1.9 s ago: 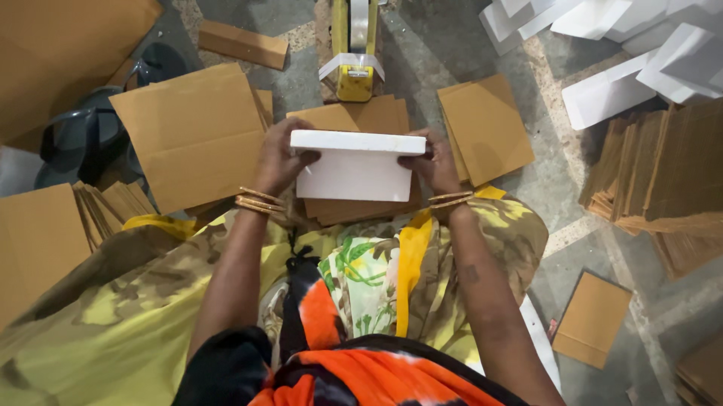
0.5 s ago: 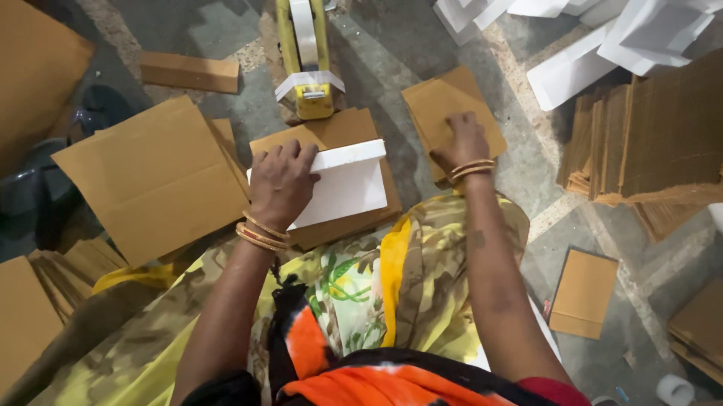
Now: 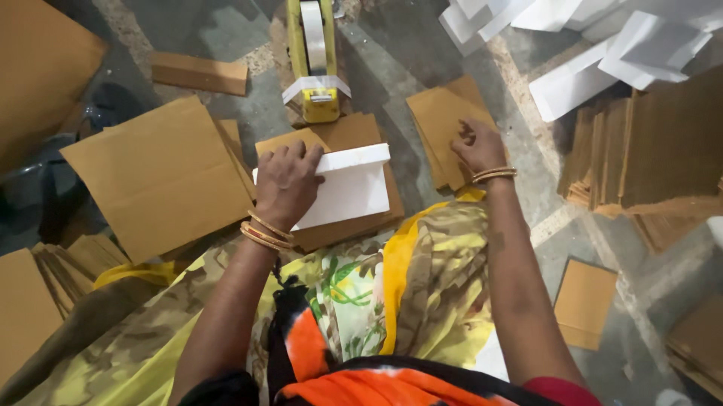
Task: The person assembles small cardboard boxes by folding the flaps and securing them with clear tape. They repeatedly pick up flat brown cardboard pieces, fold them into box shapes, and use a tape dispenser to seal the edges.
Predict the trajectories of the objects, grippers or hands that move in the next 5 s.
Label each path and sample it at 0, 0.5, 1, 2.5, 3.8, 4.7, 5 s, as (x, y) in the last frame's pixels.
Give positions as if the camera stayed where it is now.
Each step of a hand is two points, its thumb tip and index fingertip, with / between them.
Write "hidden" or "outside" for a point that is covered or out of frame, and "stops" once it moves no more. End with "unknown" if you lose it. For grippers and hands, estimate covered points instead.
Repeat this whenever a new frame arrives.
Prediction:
white folded box: (333, 187) (333, 181) (333, 179) (330, 161) (321, 164) (312, 156) (312, 156)
brown cardboard piece: (456, 124) (458, 125) (457, 127) (325, 199) (319, 200) (321, 191) (319, 191)
left hand: (320, 179)/(316, 155) (320, 177)/(314, 157) (323, 175)/(311, 155) (315, 182)/(312, 158) (289, 180)/(270, 158) (300, 163)/(299, 143) (301, 162)/(298, 146)
right hand: (453, 141)/(463, 117) (463, 143)/(495, 117) (484, 155)/(492, 135) (328, 213)/(323, 199) (355, 170)/(363, 146) (343, 163)/(353, 133) (365, 144)/(354, 122)

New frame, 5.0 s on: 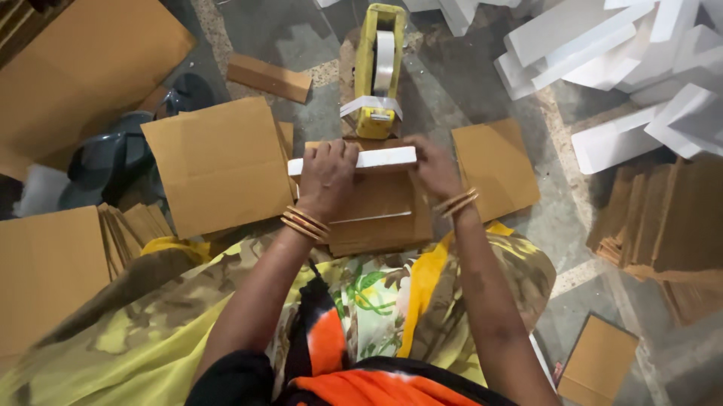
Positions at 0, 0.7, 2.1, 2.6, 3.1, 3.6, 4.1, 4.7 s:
white folded box: (361, 164) (361, 160) (363, 167) (370, 175) (374, 175) (391, 170) (383, 171) (408, 167)
brown cardboard piece: (371, 195) (363, 194) (372, 193) (374, 203) (373, 206) (385, 200) (383, 200) (411, 196)
left hand: (352, 168)/(352, 152) (347, 165)/(350, 152) (356, 171)/(358, 154) (361, 177)/(365, 160) (365, 179)/(366, 162) (347, 179)/(347, 154) (343, 179)/(348, 157) (358, 176)/(366, 152)
right hand: (411, 161)/(404, 139) (390, 188)/(389, 186) (391, 144)/(402, 106) (402, 161)/(397, 140) (399, 185)/(402, 163) (424, 186)/(424, 173) (387, 100)/(385, 106) (371, 186)/(368, 182)

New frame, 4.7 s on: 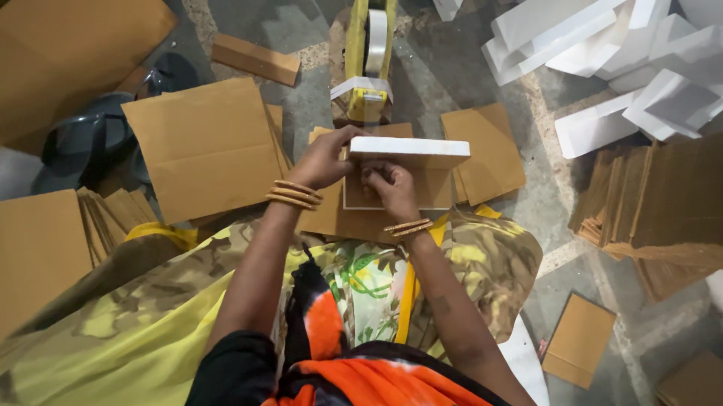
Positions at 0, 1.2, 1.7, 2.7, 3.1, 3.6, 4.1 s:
white folded box: (407, 152) (397, 157) (397, 170) (428, 126) (350, 148) stops
brown cardboard piece: (409, 183) (391, 190) (390, 199) (417, 162) (362, 177) (366, 186) (364, 183)
left hand: (356, 162)/(364, 137) (355, 172)/(363, 140) (371, 184)/(368, 152) (392, 163)/(372, 113) (353, 149)/(361, 122) (356, 157)/(361, 133) (357, 156)/(361, 131)
right hand: (368, 172)/(364, 168) (370, 128)/(386, 81) (365, 140)/(378, 96) (442, 160)/(460, 143) (408, 192)/(424, 167) (386, 72)/(385, 82) (379, 77)/(378, 84)

